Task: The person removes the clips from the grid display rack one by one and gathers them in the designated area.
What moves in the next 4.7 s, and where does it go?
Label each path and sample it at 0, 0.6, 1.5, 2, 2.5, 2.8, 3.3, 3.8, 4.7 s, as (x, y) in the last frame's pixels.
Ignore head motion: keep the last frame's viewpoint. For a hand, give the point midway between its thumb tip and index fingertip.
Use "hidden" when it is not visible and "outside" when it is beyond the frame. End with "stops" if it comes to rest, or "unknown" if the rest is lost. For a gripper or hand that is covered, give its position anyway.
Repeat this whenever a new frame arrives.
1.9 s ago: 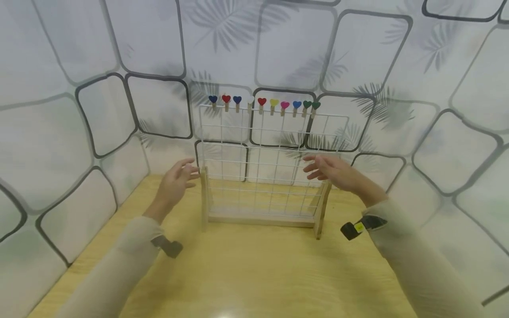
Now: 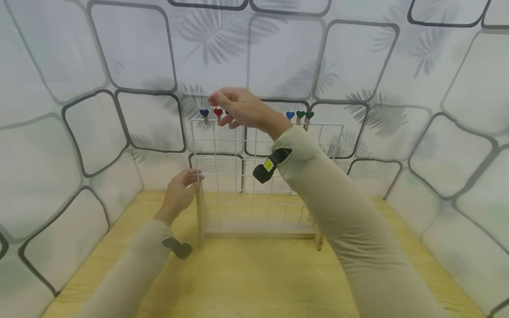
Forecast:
dark blue heart clip: (205, 115) (203, 114) (201, 104) (233, 124) (274, 150) (293, 162) (316, 182) (333, 197) (349, 228)
right hand: (211, 100) (203, 112) (202, 100) (232, 121) (274, 148) (292, 160) (317, 179) (333, 194) (348, 223)

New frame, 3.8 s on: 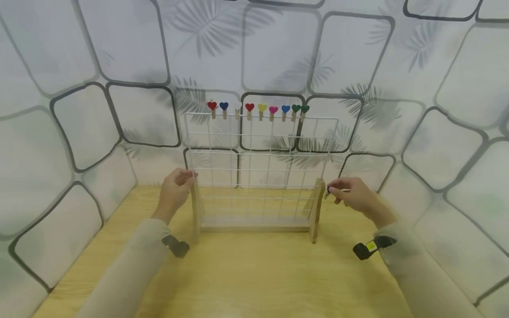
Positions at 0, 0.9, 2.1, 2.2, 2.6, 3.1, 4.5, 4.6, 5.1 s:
dark blue heart clip: (328, 192) (343, 222) (344, 238) stops
right hand: (328, 188) (342, 217) (342, 233) (343, 232) (345, 222) (333, 196) (276, 126) (270, 122) (234, 104)

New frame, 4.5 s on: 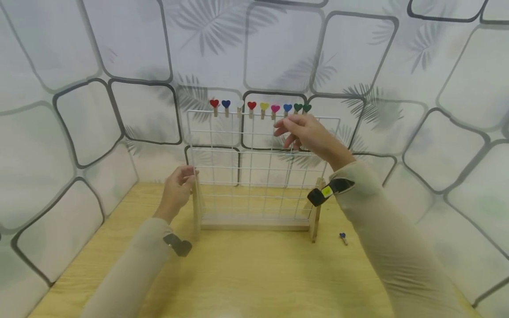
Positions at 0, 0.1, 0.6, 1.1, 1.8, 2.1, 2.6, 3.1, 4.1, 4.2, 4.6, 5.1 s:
red heart clip: (215, 106) (215, 106) (215, 106) (215, 106) (214, 107) (214, 107) (213, 105) (206, 109) (251, 184) (258, 190) (283, 202) (319, 217)
right hand: (278, 125) (272, 121) (236, 103) (211, 97) (213, 106) (212, 104) (213, 98) (208, 106) (251, 180) (257, 185) (282, 197) (318, 212)

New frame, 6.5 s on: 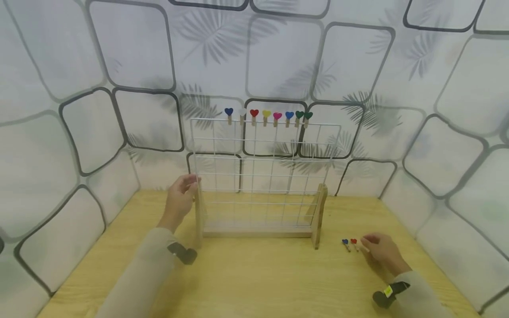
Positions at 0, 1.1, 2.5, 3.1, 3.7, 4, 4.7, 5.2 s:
dark blue heart clip: (229, 114) (229, 114) (229, 114) (229, 114) (229, 114) (227, 114) (223, 114) (233, 140)
right hand: (361, 238) (304, 305) (285, 181) (248, 144) (225, 109) (225, 107) (223, 107) (232, 134)

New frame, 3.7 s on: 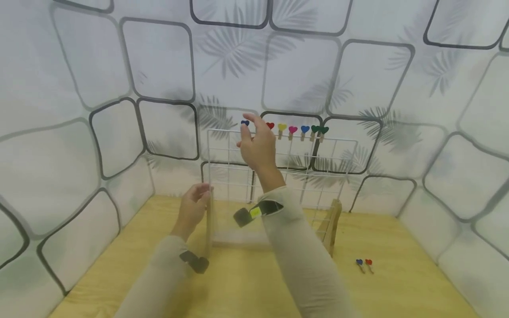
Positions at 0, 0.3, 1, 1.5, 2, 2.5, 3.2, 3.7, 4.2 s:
dark blue heart clip: (245, 125) (243, 125) (239, 124) (247, 150) (272, 200) (308, 227) (370, 257) (383, 264) (379, 264)
right hand: (242, 120) (242, 118) (240, 118) (248, 144) (272, 196) (308, 221) (370, 250) (383, 257) (379, 257)

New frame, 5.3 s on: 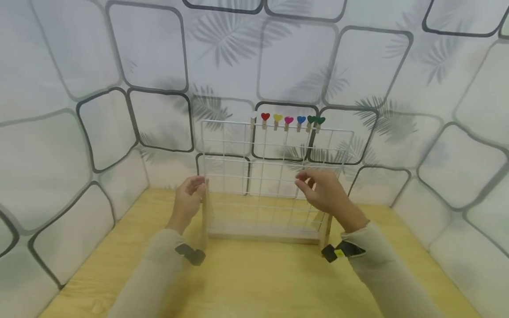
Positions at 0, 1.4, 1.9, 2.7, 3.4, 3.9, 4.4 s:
white heart clip: (253, 121) (252, 119) (252, 121) (276, 145) (323, 193) (351, 226) (371, 243)
right hand: (296, 180) (249, 115) (250, 116) (276, 142) (323, 188) (351, 221) (371, 239)

